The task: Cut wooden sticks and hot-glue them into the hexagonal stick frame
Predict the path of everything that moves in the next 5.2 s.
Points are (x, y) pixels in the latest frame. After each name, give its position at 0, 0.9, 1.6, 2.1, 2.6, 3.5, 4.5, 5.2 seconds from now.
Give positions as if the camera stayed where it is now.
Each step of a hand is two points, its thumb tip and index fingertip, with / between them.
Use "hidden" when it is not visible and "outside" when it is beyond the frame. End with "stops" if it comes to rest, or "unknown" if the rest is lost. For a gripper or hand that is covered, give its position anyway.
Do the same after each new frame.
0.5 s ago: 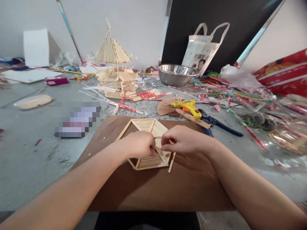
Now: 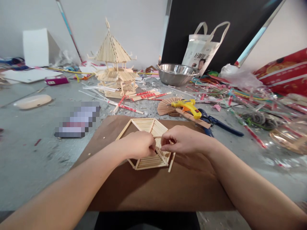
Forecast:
thin wooden stick: (172, 162) (172, 162) (172, 162) (172, 162) (172, 162) (172, 159) (159, 141) (154, 120)
left hand: (154, 154)/(152, 154) (153, 153)/(152, 154) (154, 153)/(151, 153) (156, 153)/(152, 152) (156, 154)/(152, 153) (154, 129)/(147, 135) (165, 136)/(160, 143) (156, 125)/(155, 128)
right hand: (163, 149)/(165, 149) (163, 151)/(163, 152) (164, 154)/(161, 155) (164, 153)/(161, 155) (164, 154)/(161, 155) (181, 150)/(179, 151) (172, 135)/(172, 135) (209, 106)/(208, 108)

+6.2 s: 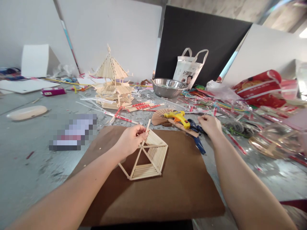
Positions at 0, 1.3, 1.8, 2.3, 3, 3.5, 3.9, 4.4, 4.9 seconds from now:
blue-handled cutter: (196, 130) hidden hidden (235, 104) (217, 107) (210, 108) (203, 112) (198, 112) (197, 112)
thin wooden stick: (146, 131) (152, 159) (153, 161) (154, 158) (155, 159) (154, 159) (154, 159) (154, 161) (154, 162)
left hand: (148, 134)/(149, 135) (150, 160)/(151, 160) (151, 163)/(151, 163) (151, 160)/(150, 162) (151, 161)/(149, 163) (151, 161)/(149, 163) (148, 162)/(150, 163) stops

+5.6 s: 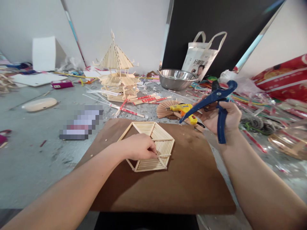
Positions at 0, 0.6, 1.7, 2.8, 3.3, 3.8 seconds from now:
blue-handled cutter: (218, 98) (217, 98) (210, 100) (179, 119) (191, 112) (186, 106)
thin wooden stick: (160, 156) (160, 156) (159, 128) (148, 112) (177, 144) (164, 123)
left hand: (156, 157)/(153, 158) (156, 156)/(153, 158) (158, 132)/(155, 136) (150, 115)/(150, 119) (178, 146)/(174, 151) (161, 132)/(160, 136)
right hand: (220, 104)/(216, 99) (219, 104)/(209, 100) (199, 111)/(197, 104) (174, 126)/(172, 116) (193, 106)/(186, 112) (190, 106)/(181, 110)

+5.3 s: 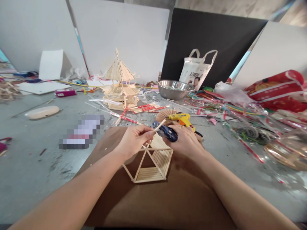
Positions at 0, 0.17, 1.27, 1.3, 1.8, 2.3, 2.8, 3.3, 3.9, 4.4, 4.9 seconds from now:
blue-handled cutter: (168, 132) (166, 134) (162, 136) (162, 136) (162, 135) (164, 136) (164, 138) (164, 138) (163, 135) stops
thin wooden stick: (157, 128) (159, 130) (160, 131) (160, 131) (159, 130) (161, 132) (163, 134) (163, 135) (161, 130) (157, 128) (159, 128)
left hand: (156, 133)/(155, 135) (157, 135)/(155, 138) (157, 136)/(154, 141) (157, 136)/(154, 140) (155, 136)/(154, 141) (158, 137)/(153, 145) (159, 138)/(155, 145) (158, 139)/(154, 145) (157, 136)/(152, 143) (156, 134)/(151, 144) (157, 134)/(151, 144)
right hand: (166, 138)/(166, 133) (165, 139)/(165, 135) (165, 142)/(167, 139) (165, 142)/(167, 139) (165, 141)/(167, 139) (165, 142)/(164, 137) (165, 143)/(165, 135) (166, 143)/(166, 138) (166, 141)/(167, 140) (164, 141)/(166, 141) (165, 141)/(165, 137)

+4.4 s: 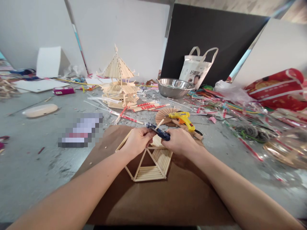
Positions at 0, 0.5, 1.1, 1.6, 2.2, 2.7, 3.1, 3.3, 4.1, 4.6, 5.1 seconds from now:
blue-handled cutter: (161, 133) (162, 132) (169, 131) (176, 132) (187, 134) stops
thin wooden stick: (157, 127) (159, 127) (160, 129) (159, 130) (158, 134) (158, 137) (154, 138) (154, 142) (155, 160) (153, 162) hidden
left hand: (156, 132)/(151, 142) (157, 132)/(151, 142) (157, 133)/(156, 140) (155, 134)/(155, 139) (156, 137)/(153, 143) (158, 139)/(154, 146) (157, 137)/(157, 144) (157, 146)/(157, 145) (154, 162)/(151, 162) (152, 164)/(150, 165) (153, 151)/(151, 152)
right hand: (164, 139)/(166, 139) (165, 139)/(165, 135) (168, 138)/(169, 129) (167, 133)/(177, 129) (162, 138)/(160, 137) (160, 139)/(159, 143) (168, 131)/(164, 131) (167, 133)/(162, 131) (161, 136)/(159, 131) (161, 137)/(159, 134) (165, 132)/(162, 131)

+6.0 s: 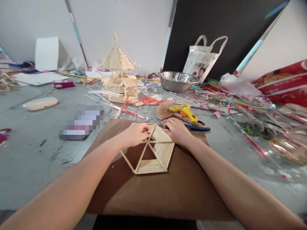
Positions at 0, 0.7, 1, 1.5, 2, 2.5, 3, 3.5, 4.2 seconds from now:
blue-handled cutter: (193, 128) (193, 128) (193, 128) (193, 128) (193, 128) (193, 128) (193, 128) (186, 133) (190, 107)
thin wooden stick: hidden (154, 135) (156, 144) (153, 156) (152, 158) (154, 142) (151, 123) (150, 121) (150, 119)
left hand: (149, 135)/(149, 135) (155, 133)/(149, 140) (158, 148)/(153, 148) (151, 158)/(149, 158) (150, 159)/(146, 159) (155, 145)/(151, 147) (154, 127)/(155, 129) (154, 123)/(151, 125) (153, 118)/(151, 122)
right hand: (164, 129)/(165, 129) (161, 136)/(160, 138) (158, 147)/(158, 143) (159, 141)/(161, 140) (159, 142)/(161, 142) (159, 139)/(159, 140) (166, 126)/(165, 127) (180, 137)/(188, 134) (188, 119)/(184, 114)

